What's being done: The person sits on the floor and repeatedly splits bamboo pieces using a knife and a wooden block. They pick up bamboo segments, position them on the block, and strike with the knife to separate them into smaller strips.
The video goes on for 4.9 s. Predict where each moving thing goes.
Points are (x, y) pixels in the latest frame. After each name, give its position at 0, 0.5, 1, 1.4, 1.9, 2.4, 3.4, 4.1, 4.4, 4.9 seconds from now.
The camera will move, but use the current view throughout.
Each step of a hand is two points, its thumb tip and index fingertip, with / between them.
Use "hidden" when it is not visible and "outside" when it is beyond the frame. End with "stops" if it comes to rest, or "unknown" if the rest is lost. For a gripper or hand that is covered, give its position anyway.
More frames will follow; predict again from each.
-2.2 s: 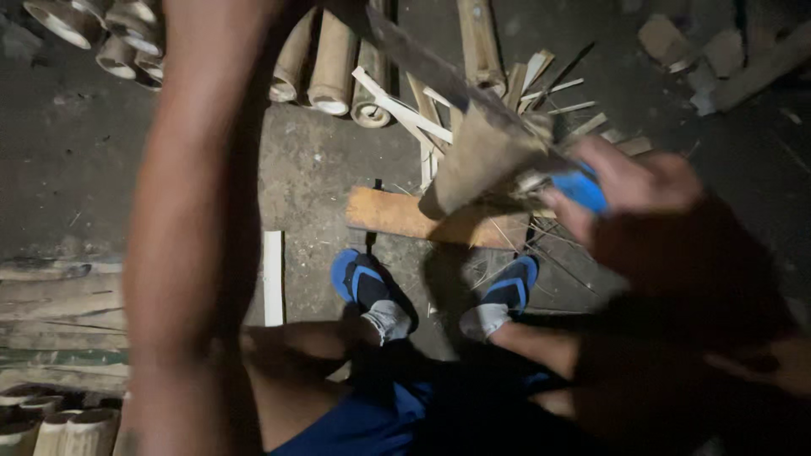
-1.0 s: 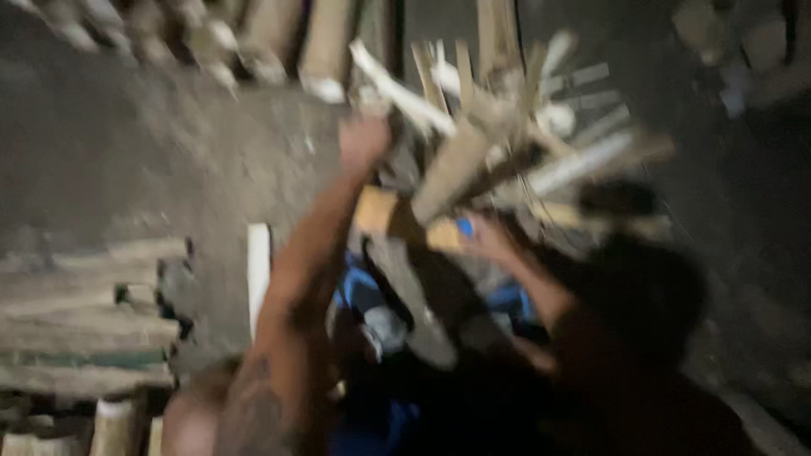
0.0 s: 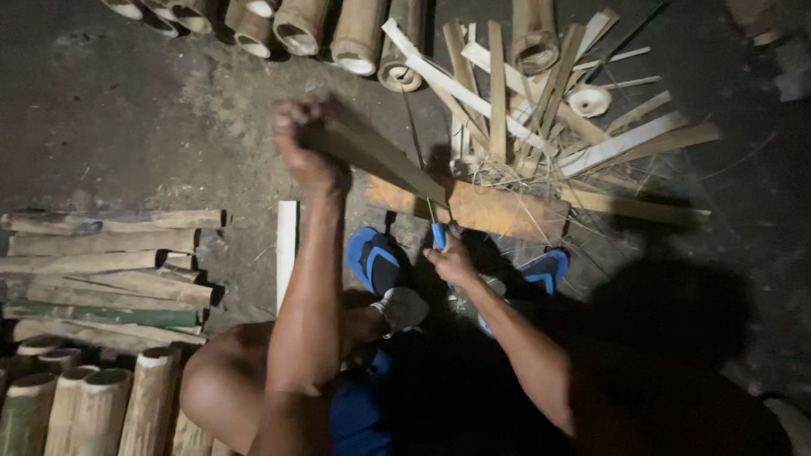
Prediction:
blue-handled knife: (424, 177) (441, 171) (448, 139) (446, 187) (454, 168) (534, 204) (465, 229) (433, 212) (414, 205) (449, 223)
split bamboo slat: (374, 155) (386, 123) (424, 118) (375, 140) (410, 139) (400, 154) (442, 214) (411, 194) (406, 189) (404, 198)
left hand: (287, 113)/(305, 111) (312, 66)/(330, 70) (433, 109)/(400, 63) (314, 110)/(283, 67) (386, 124)/(358, 74) (342, 105)/(329, 82) (434, 206)/(424, 196) (384, 163)/(374, 155) (369, 156)/(360, 150) (367, 170)/(358, 164)
right hand: (425, 249)/(437, 243) (427, 251)/(431, 246) (464, 239)/(472, 219) (438, 244)/(441, 241) (452, 245)/(460, 232) (522, 264)/(525, 253) (482, 278)/(479, 282) (455, 269)/(459, 255) (441, 256)/(450, 242) (471, 271)/(473, 270)

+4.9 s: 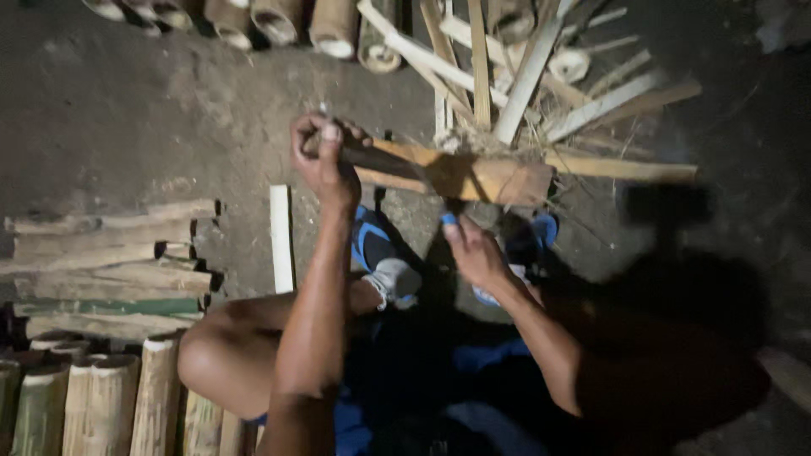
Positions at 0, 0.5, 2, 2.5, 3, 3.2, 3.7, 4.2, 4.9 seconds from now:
blue-handled knife: (431, 190) (457, 202) (456, 182) (456, 189) (457, 204) (422, 200) (381, 189) (410, 200) (424, 180)
split bamboo slat: (370, 156) (374, 146) (375, 167) (384, 133) (382, 131) (369, 153) (349, 174) (357, 158) (369, 134)
left hand: (333, 134)/(325, 129) (339, 130)/(324, 102) (320, 153)/(326, 123) (403, 137)/(401, 123) (368, 102)/(369, 83) (313, 122)/(325, 101) (266, 153)/(278, 136) (287, 133)/(315, 128) (366, 114)/(333, 101)
right hand: (455, 234)/(459, 234) (471, 221)/(473, 223) (473, 226)/(477, 236) (473, 228)/(470, 247) (468, 224)/(469, 233) (437, 234)/(439, 240) (426, 245)/(433, 230) (441, 233)/(442, 235) (441, 218)/(443, 215)

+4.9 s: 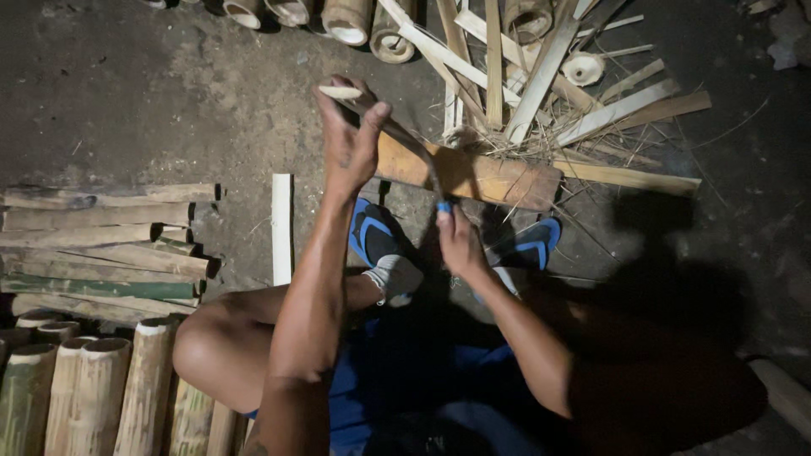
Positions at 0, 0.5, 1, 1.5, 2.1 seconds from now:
blue-handled knife: (433, 175) (428, 169) (455, 163) (327, 200) (295, 212)
split bamboo slat: (383, 124) (366, 121) (324, 92) (229, 215) (100, 197)
left hand: (384, 105)/(351, 88) (346, 91)/(279, 88) (351, 117)/(345, 124) (278, 217)/(263, 234) (257, 230)/(256, 232)
right hand: (448, 215)/(450, 212) (440, 206)/(446, 198) (471, 216)/(470, 226) (375, 234)/(385, 248) (348, 248)/(357, 259)

